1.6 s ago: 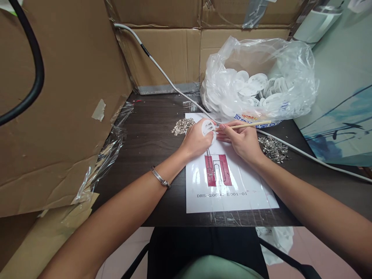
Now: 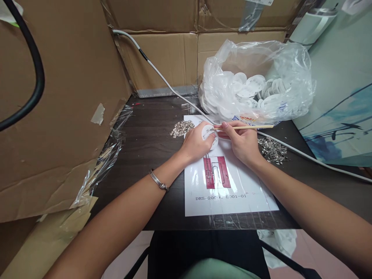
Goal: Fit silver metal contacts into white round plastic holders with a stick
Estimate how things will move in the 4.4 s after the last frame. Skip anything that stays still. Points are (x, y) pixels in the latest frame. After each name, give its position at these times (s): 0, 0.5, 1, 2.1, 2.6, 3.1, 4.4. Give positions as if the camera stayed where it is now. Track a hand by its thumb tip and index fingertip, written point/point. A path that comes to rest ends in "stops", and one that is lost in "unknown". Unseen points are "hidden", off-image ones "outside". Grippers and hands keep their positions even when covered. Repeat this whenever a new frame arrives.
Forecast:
thin wooden stick: (244, 128) (242, 130) (241, 129) (243, 130) (245, 128) (258, 136) (247, 151)
white round plastic holder: (209, 136) (209, 137) (209, 137) (208, 137) (209, 136) (205, 128) (211, 124)
left hand: (213, 134)/(214, 131) (212, 135)/(214, 134) (212, 136)/(214, 134) (213, 133)/(215, 132) (212, 132)/(216, 130) (208, 129)/(211, 121) (220, 123)/(212, 117)
right hand: (220, 123)/(219, 128) (217, 128)/(217, 131) (215, 128)/(217, 133) (219, 125)/(218, 129) (221, 125)/(219, 130) (239, 117)/(225, 127) (225, 128)/(220, 127)

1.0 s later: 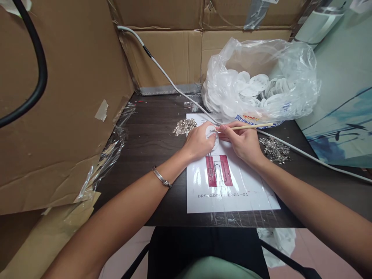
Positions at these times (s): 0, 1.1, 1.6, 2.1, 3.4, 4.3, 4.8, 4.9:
thin wooden stick: (245, 127) (246, 128) (248, 127) (262, 134) (250, 150) (228, 139) (227, 128) (228, 128)
white round plastic holder: (212, 135) (211, 135) (211, 134) (208, 126) (214, 122) (208, 119) (212, 120) (213, 121)
left hand: (214, 134)/(217, 132) (215, 131)/(218, 130) (215, 130)/(219, 129) (211, 127)/(214, 119) (224, 121)/(215, 115) (218, 128)/(207, 108) (223, 130)/(214, 108) (224, 131)/(215, 109)
right hand: (219, 126)/(220, 131) (223, 123)/(221, 127) (224, 123)/(222, 129) (243, 115)/(228, 125) (229, 126)/(223, 125) (235, 128)/(227, 115) (241, 119)/(233, 120) (243, 118)/(235, 119)

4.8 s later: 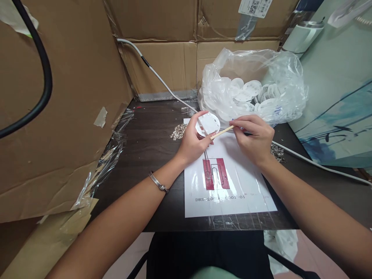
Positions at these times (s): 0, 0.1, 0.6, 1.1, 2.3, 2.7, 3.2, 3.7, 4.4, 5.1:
white round plastic holder: (208, 125) (209, 126) (212, 127) (211, 126) (212, 124) stops
left hand: (219, 134)/(209, 113) (220, 135)/(210, 115) (227, 139)/(213, 116) (225, 136)/(212, 114) (222, 136)/(215, 113) (222, 137)/(214, 113) (222, 137)/(216, 113) (222, 135)/(221, 113) stops

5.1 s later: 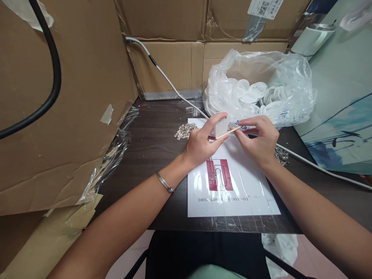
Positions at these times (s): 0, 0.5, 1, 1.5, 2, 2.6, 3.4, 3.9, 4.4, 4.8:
thin wooden stick: (229, 133) (229, 133) (228, 133) (229, 133) (230, 134) (228, 133) (255, 131) (268, 129) (266, 132) (261, 137)
white round plastic holder: (220, 126) (221, 127) (223, 128) (224, 129) (221, 128) (222, 129) (223, 128) (224, 132) (228, 133) (231, 139)
left hand: (226, 135)/(228, 115) (225, 135)/(230, 116) (226, 135)/(233, 118) (227, 136)/(233, 119) (228, 139)/(226, 115) (228, 137)/(229, 119) (231, 135)/(226, 117) (228, 131)/(228, 121) (233, 140)/(235, 130) (228, 143)/(240, 132)

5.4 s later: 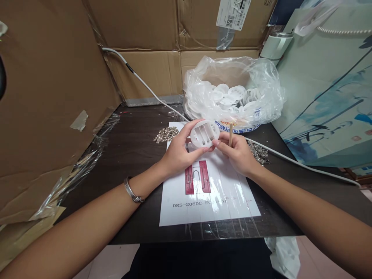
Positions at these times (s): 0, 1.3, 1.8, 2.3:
left hand: (208, 149)/(204, 121) (207, 149)/(210, 146) (197, 141)/(199, 139) (192, 138)/(196, 135)

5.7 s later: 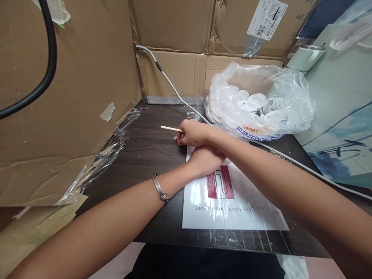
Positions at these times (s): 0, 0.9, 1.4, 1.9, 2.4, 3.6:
thin wooden stick: (173, 129) (258, 124) (253, 132) (254, 133) (252, 136) (257, 137)
white round plastic holder: hidden (217, 135) (211, 131) (210, 131) (212, 132) (215, 136)
right hand: (183, 143)/(180, 144) (229, 129)/(232, 133) (229, 130)/(231, 131) (227, 133)/(230, 132) (226, 135)/(223, 134) (230, 132)/(231, 131)

